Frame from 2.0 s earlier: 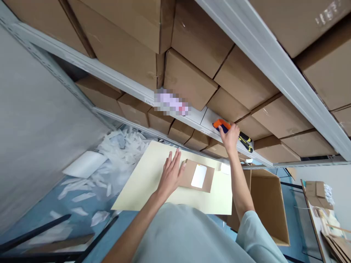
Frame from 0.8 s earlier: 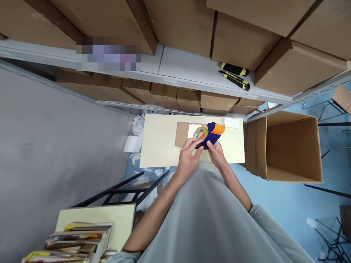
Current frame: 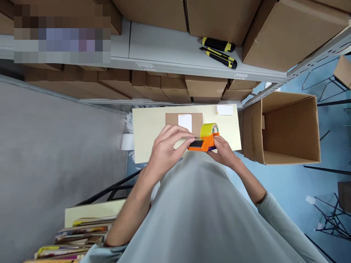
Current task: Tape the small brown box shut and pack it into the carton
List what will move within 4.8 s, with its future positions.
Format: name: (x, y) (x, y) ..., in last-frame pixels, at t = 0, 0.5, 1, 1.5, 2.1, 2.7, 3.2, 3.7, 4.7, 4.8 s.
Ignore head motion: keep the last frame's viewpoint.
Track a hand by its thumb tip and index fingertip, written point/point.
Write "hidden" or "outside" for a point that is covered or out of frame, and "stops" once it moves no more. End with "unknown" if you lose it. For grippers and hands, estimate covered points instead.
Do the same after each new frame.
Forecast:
small brown box with white label: (184, 124) (184, 124) (184, 124) (184, 124) (184, 124) (186, 121) (187, 120) (190, 120) (183, 125) (183, 124)
orange and blue tape dispenser: (205, 139) (197, 152) (221, 144) (219, 137) (218, 136) (215, 137) (234, 138) (219, 121) (197, 146) (203, 146)
left hand: (194, 139)/(195, 138) (187, 147)/(187, 149) (189, 146)/(188, 146) (192, 140)/(192, 139) (190, 138)/(189, 139) (194, 128)/(189, 129) (195, 129)/(189, 128) (192, 132)/(187, 130) (174, 122)/(169, 121) (174, 123)/(168, 121)
right hand: (204, 149)/(204, 146) (196, 163)/(198, 155) (219, 151)/(225, 148) (216, 144)/(222, 140) (214, 141)/(220, 138) (212, 143)/(216, 141) (230, 144)/(235, 142) (220, 126)/(221, 121) (200, 149)/(199, 146) (204, 151)/(204, 148)

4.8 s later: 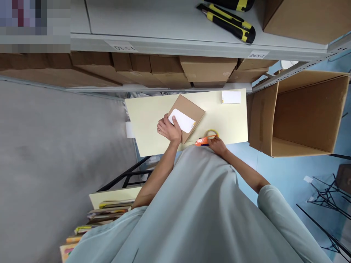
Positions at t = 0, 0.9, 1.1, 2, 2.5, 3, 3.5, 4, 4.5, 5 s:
small brown box with white label: (184, 118) (181, 121) (164, 120) (166, 118) (168, 124) (166, 126) (166, 126) (172, 130) stops
orange and blue tape dispenser: (207, 139) (214, 120) (196, 132) (228, 131) (204, 123) (199, 129) (212, 133) (213, 115) (212, 122) (215, 123)
left hand: (173, 117)/(167, 114) (174, 113)/(172, 107) (182, 114)/(186, 107) (196, 123)/(198, 120) (195, 140)/(196, 142) (193, 115)/(195, 109) (195, 120)/(197, 116) (198, 129)/(203, 125) stops
right hand: (208, 144)/(209, 141) (218, 122)/(217, 121) (200, 135)/(200, 133) (226, 136)/(228, 135) (204, 129)/(206, 124) (198, 135)/(198, 133) (214, 139)/(214, 137) (212, 122)/(215, 118) (208, 127)/(213, 123) (211, 127)/(216, 125)

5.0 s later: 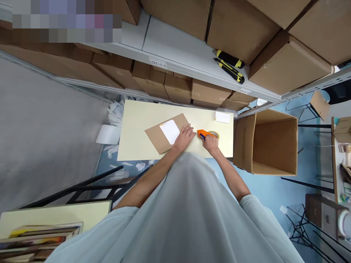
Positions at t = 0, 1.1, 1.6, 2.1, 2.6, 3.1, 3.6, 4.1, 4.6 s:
small brown box with white label: (169, 133) (169, 135) (169, 135) (169, 133) (173, 128) (179, 132) (179, 137) (224, 160) (274, 178)
orange and blue tape dispenser: (207, 135) (186, 48) (193, 50) (193, 50) (193, 50) (193, 50) (193, 50) (193, 50) hidden
left hand: (190, 136)/(196, 135) (191, 82)/(190, 63) (153, 145)/(143, 144) (166, 147)/(160, 144) (162, 139)/(157, 133) (163, 130)/(162, 128) (164, 139)/(164, 133) (207, 149)/(209, 143) (256, 165)/(253, 157)
right hand: (204, 138)/(208, 137) (189, 51)/(192, 46) (201, 136)/(198, 141) (187, 131)/(189, 130) (190, 131)/(195, 126) (198, 130)/(199, 129) (198, 138)/(199, 136) (229, 180)/(230, 175) (266, 196)/(263, 192)

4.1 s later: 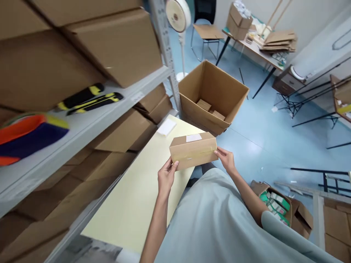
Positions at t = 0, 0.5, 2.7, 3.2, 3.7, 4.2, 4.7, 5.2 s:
small brown box with white label: (193, 150) (223, 122) (208, 125) stops
left hand: (178, 160)/(176, 154) (215, 120)/(210, 118) (189, 102)/(187, 104) (189, 99)/(188, 100) stops
right hand: (215, 152)/(214, 146) (244, 125)/(242, 124) (198, 114)/(198, 116) unknown

